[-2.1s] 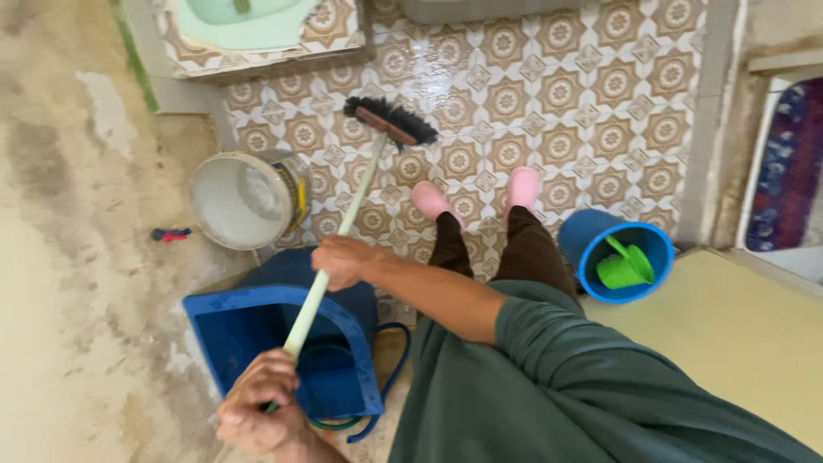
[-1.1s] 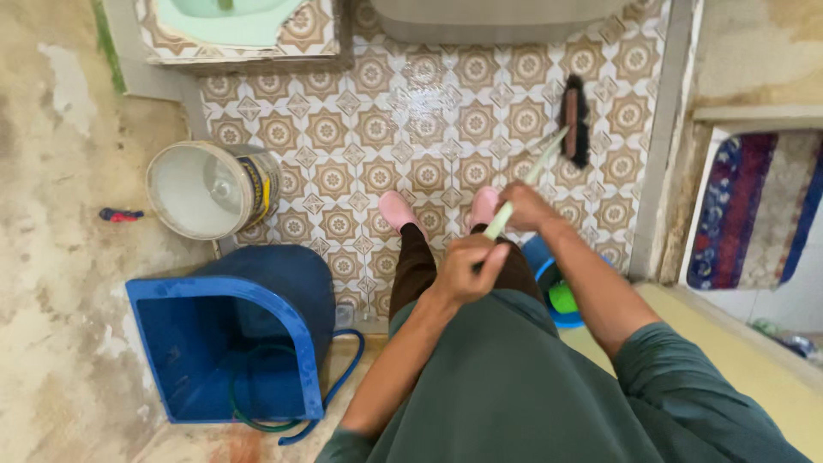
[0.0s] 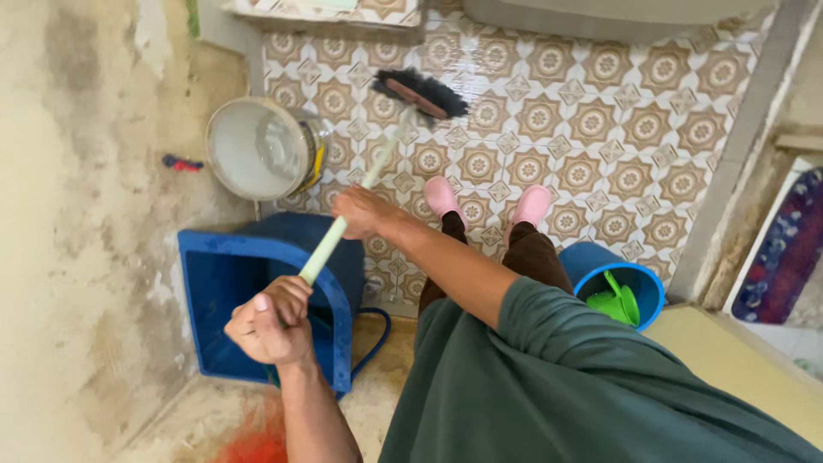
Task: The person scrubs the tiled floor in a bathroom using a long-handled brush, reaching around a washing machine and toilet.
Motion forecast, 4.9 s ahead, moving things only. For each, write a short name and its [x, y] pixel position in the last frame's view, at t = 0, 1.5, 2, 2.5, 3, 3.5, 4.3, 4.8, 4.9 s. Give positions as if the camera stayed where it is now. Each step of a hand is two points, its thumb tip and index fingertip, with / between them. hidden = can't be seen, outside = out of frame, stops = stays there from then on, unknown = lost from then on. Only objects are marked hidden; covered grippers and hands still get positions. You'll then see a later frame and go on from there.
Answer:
long-handled scrub brush: [365, 186] [359, 206] [512, 144] [677, 160] [519, 197] [630, 201] [810, 178] [709, 241] [711, 234]
left hand: [258, 299]/[289, 321] [216, 369]/[246, 389] [429, 227]/[436, 247] [620, 209]/[609, 223] [407, 298]/[414, 322] [619, 285]/[596, 306] [813, 286]/[809, 282] [822, 216]/outside outside
right hand: [343, 230]/[349, 224] [320, 271]/[323, 267] [457, 186]/[455, 183] [603, 186]/[614, 177] [441, 245]/[444, 243] [534, 233]/[539, 229] [712, 218]/[689, 212] [682, 353]/[665, 356] [688, 346]/[664, 360]

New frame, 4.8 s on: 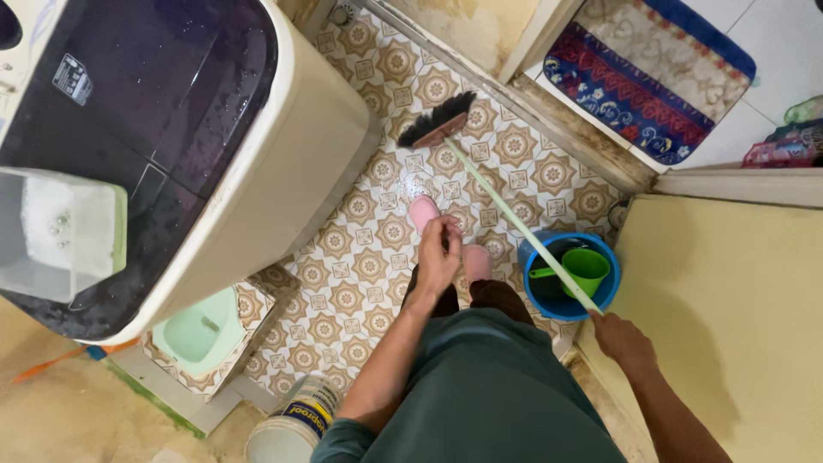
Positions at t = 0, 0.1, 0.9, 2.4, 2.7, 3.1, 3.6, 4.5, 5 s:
long-handled scrub brush: [514, 219] [510, 214] [408, 106] [425, 78] [504, 161] [523, 184] [435, 79] [545, 176] [471, 88]
left hand: [456, 230]/[454, 219] [442, 219]/[440, 209] [441, 164]/[445, 125] [445, 178]/[437, 159] [469, 159]/[466, 142] [467, 167]/[464, 151] [432, 159]/[426, 145] [538, 183]/[549, 157] [564, 167]/[567, 123]
right hand: [592, 312]/[600, 315] [588, 304]/[601, 320] [445, 144]/[458, 160] [473, 122]/[480, 137] [582, 228]/[593, 246] [610, 266]/[626, 294] [473, 112]/[486, 132] [610, 256]/[624, 281] [508, 150]/[495, 137]

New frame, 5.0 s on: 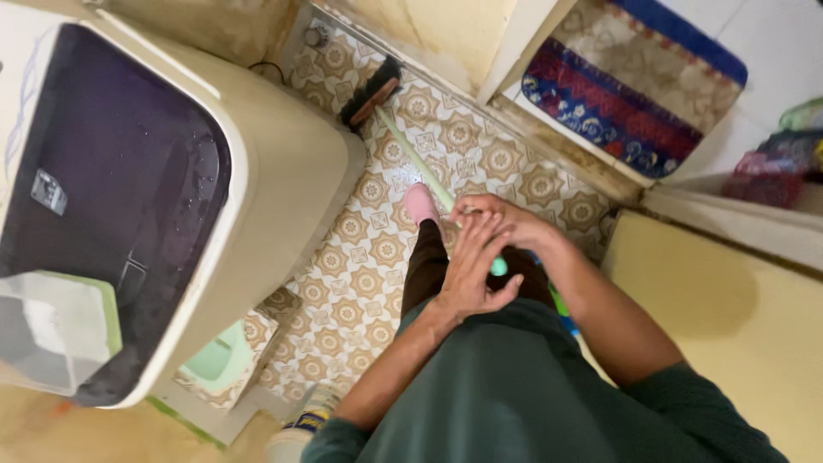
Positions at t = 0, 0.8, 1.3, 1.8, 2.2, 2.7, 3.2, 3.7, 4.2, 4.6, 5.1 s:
long-handled scrub brush: [427, 175] [457, 264] [364, 350] [294, 447] [379, 354] [442, 327] [389, 387] outside outside [407, 375] [421, 350]
left hand: [509, 272]/[507, 236] [484, 399]/[458, 405] outside outside outside [424, 423]/[409, 442] outside outside outside outside [387, 452]/[392, 462]
right hand: [465, 234]/[454, 219] [453, 279]/[460, 282] [385, 357]/[390, 351] [325, 453]/[326, 447] [398, 361]/[402, 356] [457, 327]/[460, 320] [419, 381]/[420, 377] outside outside [435, 368]/[434, 366] [439, 353]/[440, 350]

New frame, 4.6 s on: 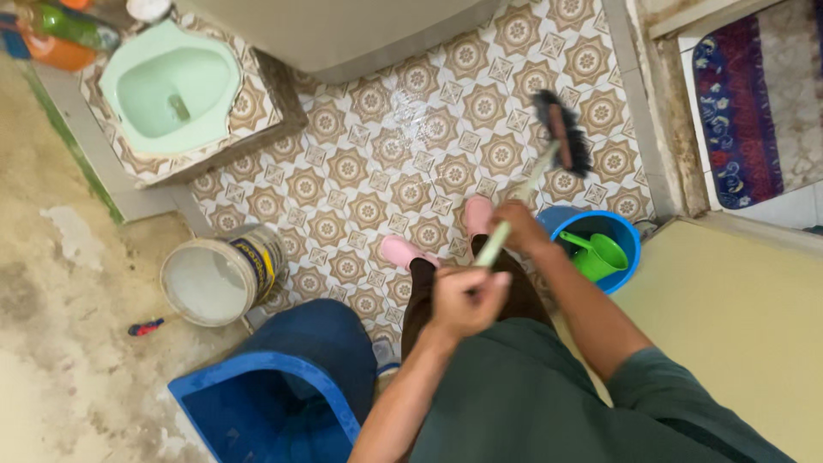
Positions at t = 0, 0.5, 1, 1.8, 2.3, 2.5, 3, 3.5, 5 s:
long-handled scrub brush: [522, 199] [531, 191] [370, 243] [335, 236] [543, 153] [599, 158] [552, 194] [363, 252] [546, 171]
left hand: [503, 274]/[478, 298] [481, 257]/[474, 273] [289, 359]/[306, 369] [259, 369]/[280, 383] [518, 229]/[500, 256] [581, 228]/[555, 249] [482, 251]/[470, 270] [277, 357]/[290, 375] [527, 243]/[513, 265]
right hand: [494, 234]/[496, 231] [494, 227]/[496, 225] [356, 280]/[362, 277] [340, 278]/[340, 274] [493, 187]/[510, 184] [530, 189]/[546, 190] [491, 223]/[501, 222] [346, 306]/[351, 301] [506, 205]/[516, 205]

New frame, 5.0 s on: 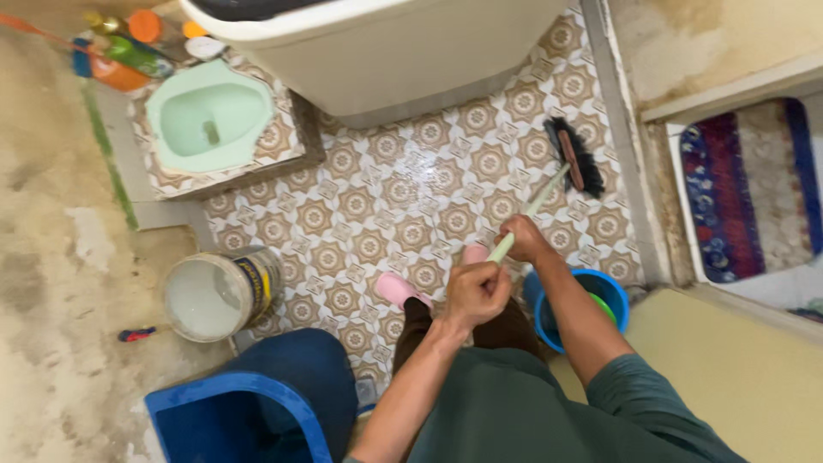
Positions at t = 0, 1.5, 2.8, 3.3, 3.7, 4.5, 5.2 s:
long-handled scrub brush: [530, 212] [174, 346] [548, 244] [466, 262] [326, 330] [301, 356] [569, 239]
left hand: [505, 267]/[492, 287] [164, 433]/[186, 447] [584, 323]/[554, 334] [459, 342]/[443, 371] [296, 446]/outside outside [564, 305]/[538, 318]
right hand: [496, 243]/[504, 244] [227, 354]/[228, 349] [530, 264]/[540, 264] [456, 275]/[475, 278] [347, 345]/[359, 339] [325, 382]/[331, 374] [535, 260]/[545, 261]

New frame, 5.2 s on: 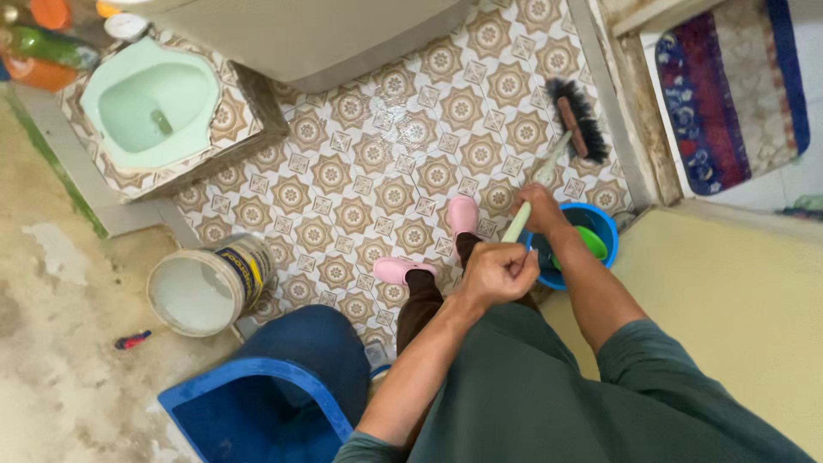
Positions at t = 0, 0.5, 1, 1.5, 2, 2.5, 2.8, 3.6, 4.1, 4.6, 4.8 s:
long-handled scrub brush: [539, 184] [442, 183] [299, 306] [355, 261] [534, 182] [625, 210] [631, 189] [595, 151] [469, 313] [411, 360] [467, 343]
left hand: [533, 254]/[509, 271] [389, 282]/[385, 309] outside [271, 382]/[289, 404] [494, 233]/[474, 255] [611, 249]/[583, 261] [625, 211]/[594, 217] [625, 139]/[597, 121] [457, 347]/[459, 317] [402, 385]/[414, 363] [471, 356]/[485, 335]
right hand: [512, 209]/[523, 209] [428, 224]/[431, 220] [317, 345]/[316, 343] [351, 294]/[354, 289] [484, 202]/[496, 198] [550, 205]/[560, 211] [555, 179]/[566, 190] [522, 119]/[516, 133] [435, 250]/[428, 256] [401, 298]/[393, 301] [441, 270]/[437, 273]

